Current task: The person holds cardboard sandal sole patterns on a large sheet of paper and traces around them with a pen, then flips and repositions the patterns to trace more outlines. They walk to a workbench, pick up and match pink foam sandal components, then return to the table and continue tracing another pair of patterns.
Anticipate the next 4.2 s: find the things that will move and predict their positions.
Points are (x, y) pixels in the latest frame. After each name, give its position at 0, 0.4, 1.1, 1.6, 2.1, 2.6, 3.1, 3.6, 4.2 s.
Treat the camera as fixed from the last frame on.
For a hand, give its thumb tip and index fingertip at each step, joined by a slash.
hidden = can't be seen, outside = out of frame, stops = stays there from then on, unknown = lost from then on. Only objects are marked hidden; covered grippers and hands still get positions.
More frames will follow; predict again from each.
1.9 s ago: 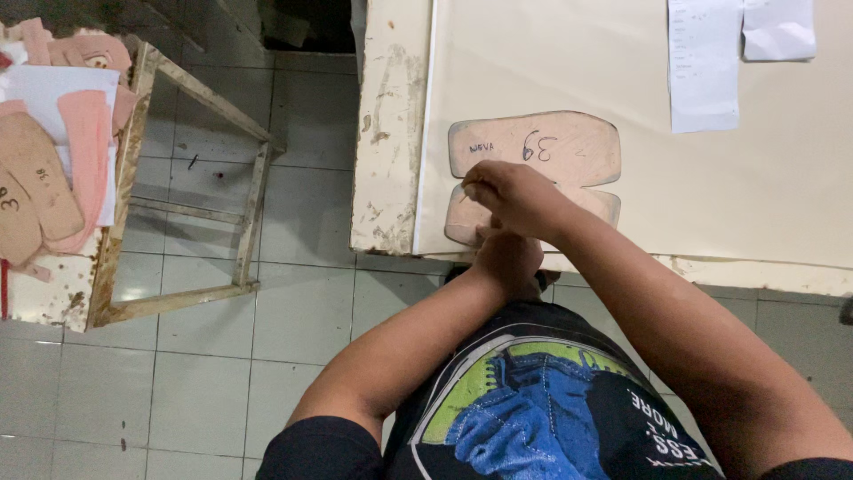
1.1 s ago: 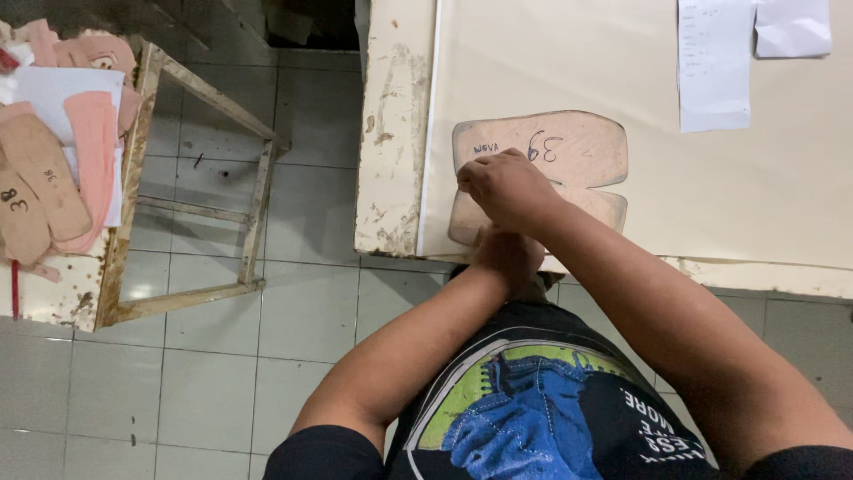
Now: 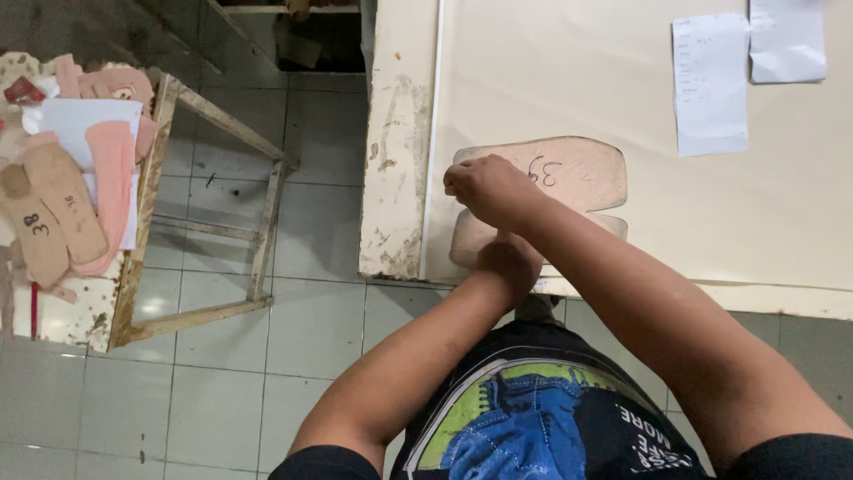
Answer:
thin gold pen: (449, 180) (453, 144) (519, 130) (632, 151) (632, 203) (629, 220) (629, 270) (618, 277) (566, 269)
left hand: (527, 260)/(528, 250) (519, 257)/(534, 236) (533, 241)/(548, 210) (525, 253)/(549, 217) (521, 253)/(546, 220) (522, 252)/(546, 218) (515, 248)/(548, 219) (518, 242)/(548, 221) (511, 229)/(545, 223)
right hand: (455, 193)/(456, 189) (454, 150)/(458, 149) (525, 133)/(523, 134) (632, 152)/(633, 151) (634, 205)/(636, 202) (635, 223)/(635, 219) (632, 279)/(635, 275) (620, 285)/(623, 279) (569, 278)/(570, 270)

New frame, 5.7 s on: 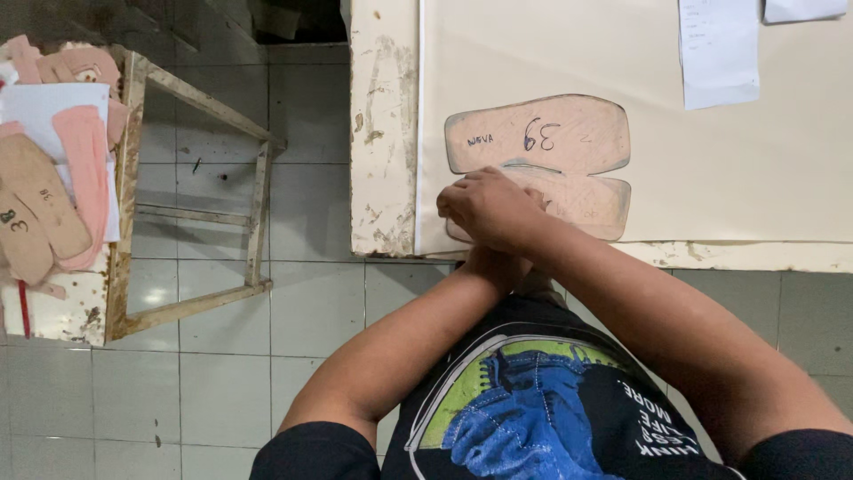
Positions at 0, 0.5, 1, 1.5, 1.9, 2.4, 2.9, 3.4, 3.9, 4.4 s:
cardboard double sole pattern marked 39 and 40: (538, 169) (538, 169) (538, 169) (538, 169) (538, 169) (538, 169) (531, 171) (525, 177) (540, 174) (468, 102)
thin gold pen: (443, 205) (507, 149) (522, 159) (526, 167) (577, 170) (640, 205) (656, 169) (672, 132) (689, 92) (689, 145)
long white paper slip: (720, 49) (720, 49) (720, 49) (720, 49) (720, 49) (720, 49) (772, 5) outside outside outside
left hand: (545, 232)/(538, 211) (534, 229)/(536, 198) (525, 231)/(535, 197) (524, 230)/(536, 200) (527, 226)/(530, 207) (511, 229)/(535, 198) (504, 228)/(460, 188) (502, 229)/(458, 187) (460, 211)/(436, 197) (417, 176)/(398, 165)
right hand: (447, 213)/(448, 212) (508, 149)/(511, 148) (528, 164)/(527, 157) (532, 172)/(532, 166) (581, 172)/(583, 170) (654, 209)/(637, 199) (729, 120)/(756, 86) (702, 80)/(722, 51) (668, 97)/(672, 92) (711, 129)/(686, 141)

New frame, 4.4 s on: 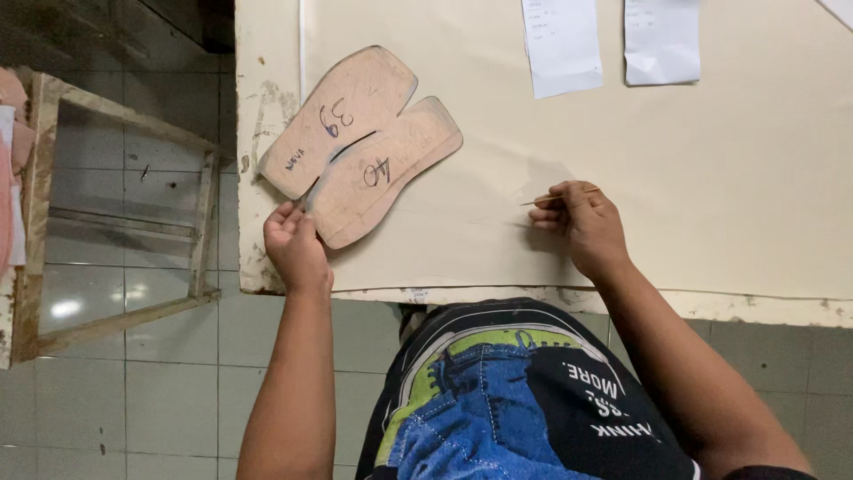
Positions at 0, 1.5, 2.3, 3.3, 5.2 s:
cardboard double sole pattern marked 39 and 40: (360, 144) (362, 142) (363, 142) (459, 164) (397, 12)
thin gold pen: (557, 197) (538, 253) (530, 260) (578, 165) (523, 71)
left hand: (309, 215)/(292, 203) (311, 212)/(294, 202) (312, 212)/(294, 202) (398, 246)/(383, 215) outside
right hand: (574, 184)/(555, 193) (522, 254)/(532, 250) (516, 260)/(524, 258) (544, 182)/(545, 183) (496, 53)/(524, 43)

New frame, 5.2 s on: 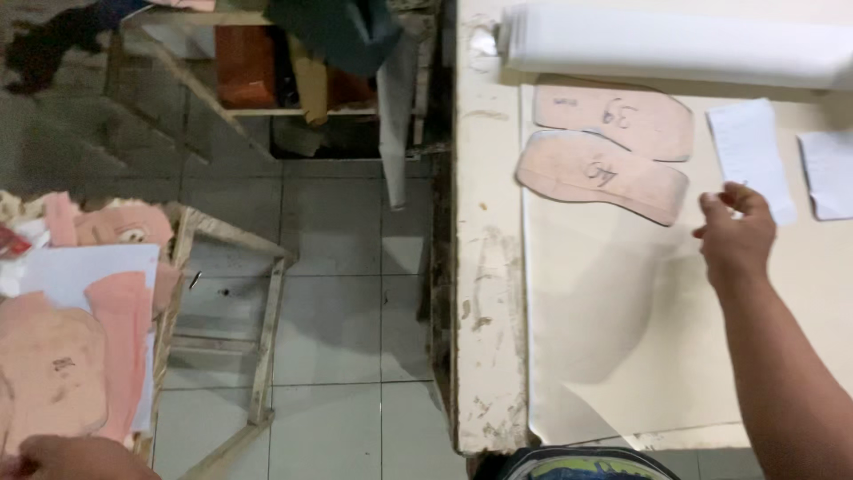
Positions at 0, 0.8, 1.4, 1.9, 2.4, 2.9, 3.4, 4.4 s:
cardboard double sole pattern marked 38: (33, 376) outside outside outside outside outside outside outside
thin gold pen: (733, 211) outside outside outside outside outside outside outside
left hand: (36, 411)/outside (680, 401)/(669, 373) (693, 410)/(685, 378) (726, 411)/(718, 371) (736, 411)/(728, 381) (736, 409)/(720, 377) (732, 408)/(711, 381) (813, 440)/(792, 433)
right hand: (706, 196)/(722, 185) outside outside outside outside outside outside outside

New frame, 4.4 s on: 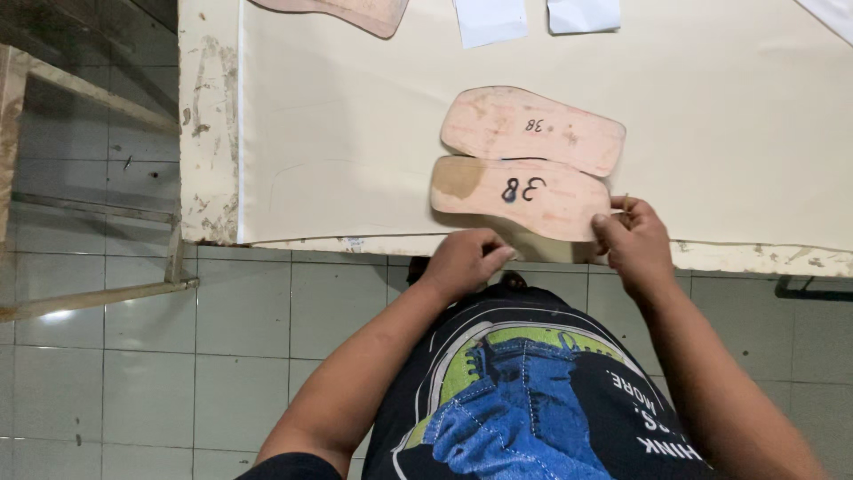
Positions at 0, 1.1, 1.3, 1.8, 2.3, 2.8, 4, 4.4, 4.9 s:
thin gold pen: (622, 203) (621, 208) (621, 207) (619, 208) (618, 208) (617, 209) (618, 206) (610, 187) (444, 198)
left hand: (508, 254)/(501, 252) (444, 224)/(425, 197) (443, 224)/(424, 201) (444, 226)/(439, 207) (443, 228)/(438, 208) (445, 228)/(438, 208) (455, 221)/(460, 216) (521, 241)/(509, 201) (517, 246)/(516, 231)
right hand: (597, 216)/(603, 207) (608, 223)/(616, 197) (607, 223)/(616, 198) (608, 223)/(615, 198) (608, 224)/(615, 199) (607, 222)/(614, 197) (605, 223)/(612, 198) (594, 196)/(601, 184) (440, 206)/(443, 203)

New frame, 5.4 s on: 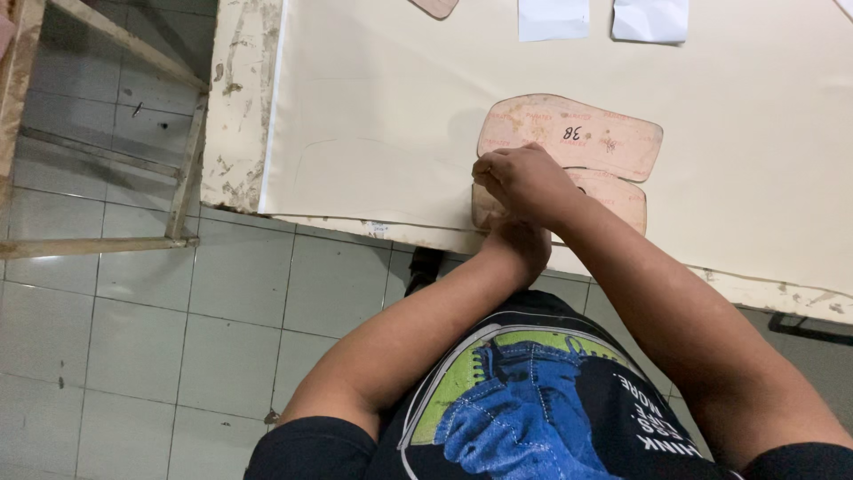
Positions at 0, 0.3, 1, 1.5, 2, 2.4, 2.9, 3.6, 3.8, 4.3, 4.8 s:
thin gold pen: (478, 171) (484, 167) (484, 143) (506, 88) (624, 108) (675, 135) (628, 176) (628, 249) (592, 244) (502, 231) (513, 240)
left hand: (535, 248)/(535, 229) (534, 250)/(534, 227) (544, 234)/(548, 207) (532, 241)/(546, 205) (537, 240)/(547, 203) (534, 251)/(547, 203) (533, 256)/(548, 204) (560, 216)/(549, 213) (566, 200)/(543, 210) (568, 179)/(547, 209) (559, 191)/(538, 207)
right hand: (480, 177)/(481, 174) (487, 173)/(486, 169) (486, 149)/(489, 147) (507, 91)/(507, 91) (628, 103)/(630, 100) (680, 136)/(681, 134) (634, 178)/(638, 173) (629, 257)/(633, 251) (594, 252)/(595, 244) (499, 237)/(495, 226) (513, 252)/(514, 245)

